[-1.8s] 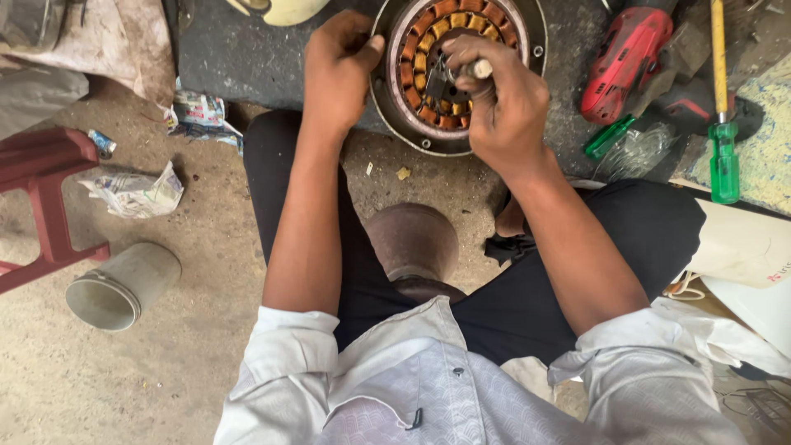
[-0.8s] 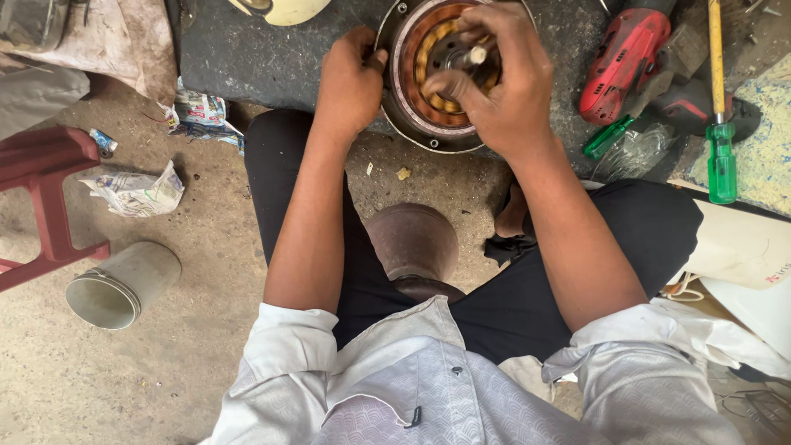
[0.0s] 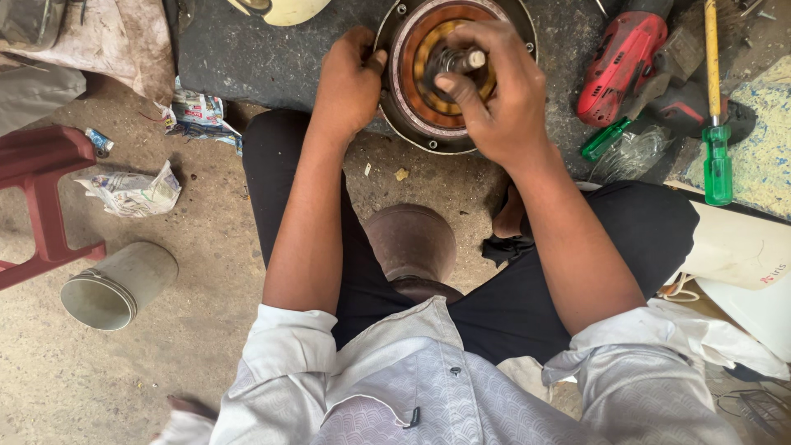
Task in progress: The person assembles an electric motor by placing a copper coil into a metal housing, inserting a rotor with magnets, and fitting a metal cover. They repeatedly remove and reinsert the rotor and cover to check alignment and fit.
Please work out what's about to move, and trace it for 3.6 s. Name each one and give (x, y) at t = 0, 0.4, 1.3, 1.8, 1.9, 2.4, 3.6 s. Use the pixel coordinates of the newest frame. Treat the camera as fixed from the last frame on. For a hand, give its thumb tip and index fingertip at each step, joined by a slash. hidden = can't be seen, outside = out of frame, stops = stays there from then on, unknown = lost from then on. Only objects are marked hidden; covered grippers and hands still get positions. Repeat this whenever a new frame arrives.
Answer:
left hand: (381, 52)/(380, 45) (380, 42)/(381, 36) (375, 37)/(369, 37) (374, 47)/(373, 47) (374, 46)/(372, 47) (375, 49)/(371, 52) (374, 43)/(372, 39)
right hand: (436, 82)/(460, 39) (459, 60)/(472, 46) (445, 65)/(445, 42) (429, 75)/(468, 38) (426, 79)/(457, 32) (417, 84)/(468, 30) (432, 63)/(461, 33)

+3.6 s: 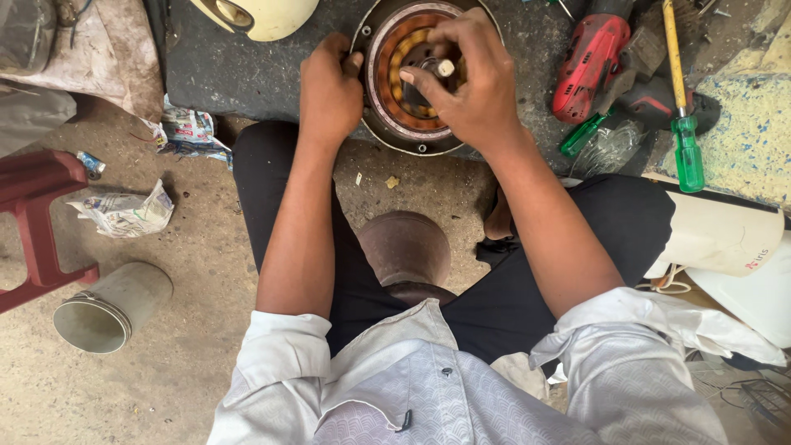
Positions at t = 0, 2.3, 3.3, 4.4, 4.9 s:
copper-wound stator with shaft: (428, 74) (438, 53) stops
green metal motor housing: (428, 78) (425, 61) hidden (430, 75) (430, 75)
left hand: (354, 54)/(353, 50) (371, 45)/(354, 49) (351, 18)/(356, 13) (400, 59)/(352, 9) (403, 63)/(356, 7)
right hand: (409, 70)/(434, 40) outside (532, 26)/(513, 22) (502, 53)/(518, 34) (502, 49)/(518, 30)

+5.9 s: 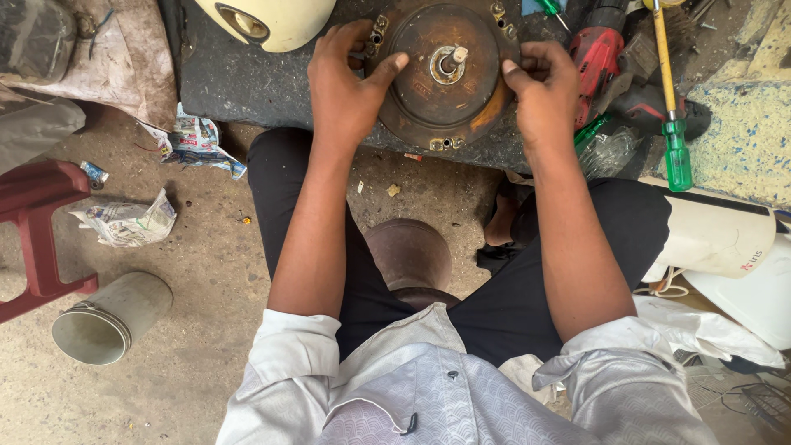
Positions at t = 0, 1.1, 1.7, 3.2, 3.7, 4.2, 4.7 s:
copper-wound stator with shaft: (451, 62) (451, 62) (451, 62) (464, 66) (473, 63) (476, 61) (465, 67)
left hand: (404, 57)/(368, 23) (420, 85)/(370, 28) (419, 90)/(373, 28) (362, 61)/(379, 23) (352, 66)/(372, 17) (345, 71)/(357, 17) (439, 70)/(381, 6)
right hand: (506, 67)/(515, 51) (424, 144)/(470, 20) (408, 131)/(466, 29) (414, 117)/(477, 15) (426, 119)/(483, 13) (428, 113)/(479, 10) (528, 75)/(542, 28)

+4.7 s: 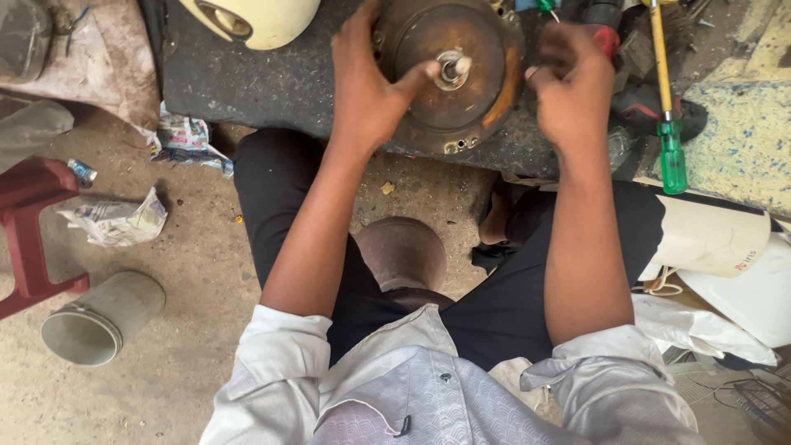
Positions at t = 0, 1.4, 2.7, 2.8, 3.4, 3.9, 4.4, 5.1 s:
copper-wound stator with shaft: (456, 68) (456, 68) (415, 60) (425, 63) hidden hidden hidden hidden
green metal motor housing: (445, 84) (445, 84) (501, 129) (485, 104) (461, 92) (469, 84) stops
rusty round motor cover: (449, 72) (430, 73) (461, 92) (442, 90) hidden hidden hidden hidden
left hand: (432, 66)/(372, 0) (461, 59)/outside (440, 69)/(427, 56) (443, 67)/(462, 77) (360, 80)/(412, 73) (403, 60)/(384, 12) (417, 52)/(394, 6) (402, 43)/(379, 10)
right hand: (524, 72)/(538, 24) (570, 50)/(597, 37) (584, 22)/(536, 6) (571, 57)/(535, 8) (529, 28)/(522, 12) (530, 24)/(529, 9) (513, 35)/(520, 5) (509, 31)/(518, 4)

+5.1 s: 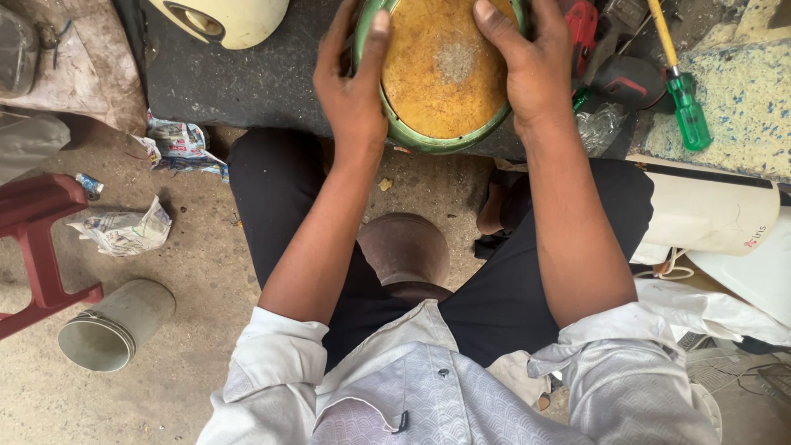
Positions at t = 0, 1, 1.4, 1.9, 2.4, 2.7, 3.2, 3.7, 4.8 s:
copper-wound stator with shaft: hidden (470, 18) (441, 18) (440, 23) (432, 69) (432, 69) (432, 69) (432, 69) (407, 106)
green metal motor housing: (442, 67) (489, 143) (448, 133) (436, 122) (427, 93) (427, 93) (427, 93) (417, 83) (408, 95)
rusty round motor cover: hidden (477, 79) (452, 67) (435, 61) (428, 75) (436, 65) (469, 66) (712, 59) (682, 52)
left hand: (374, 34)/(352, 3) (424, 139)/(428, 66) (364, 34)/outside (363, 20)/outside (396, 41)/(362, 6) (395, 38)/outside (326, 55)/outside (408, 152)/(386, 24) (414, 139)/(424, 18)
right hand: (483, 12)/outside (587, 18)/outside (531, 42)/outside (493, 26)/outside (464, 47)/(484, 4) (476, 41)/outside (564, 12)/outside (697, 19)/(673, 33) (682, 32)/(652, 27)

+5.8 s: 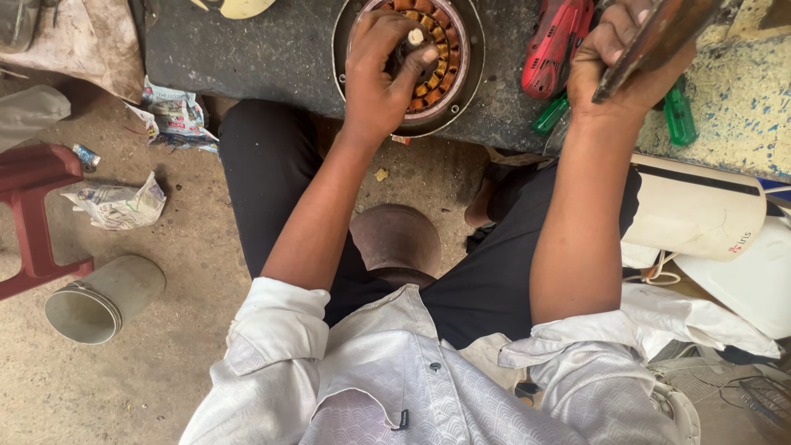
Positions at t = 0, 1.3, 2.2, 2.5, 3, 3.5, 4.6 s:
rusty round motor cover: (655, 40) (642, 38) (617, 34) (602, 39) (419, 83) (419, 61) (415, 71)
left hand: (436, 51)/(416, 24) (423, 78)/(427, 50) (449, 94)/outside (443, 107)/outside (311, 34)/(338, 26) (381, 38)/outside (393, 47)/(345, 0)
right hand: (690, 8)/(658, 10) outside/(662, 21) outside/(651, 1) outside (493, 11)/(480, 1) (484, 0)/outside (468, 25)/(474, 0)

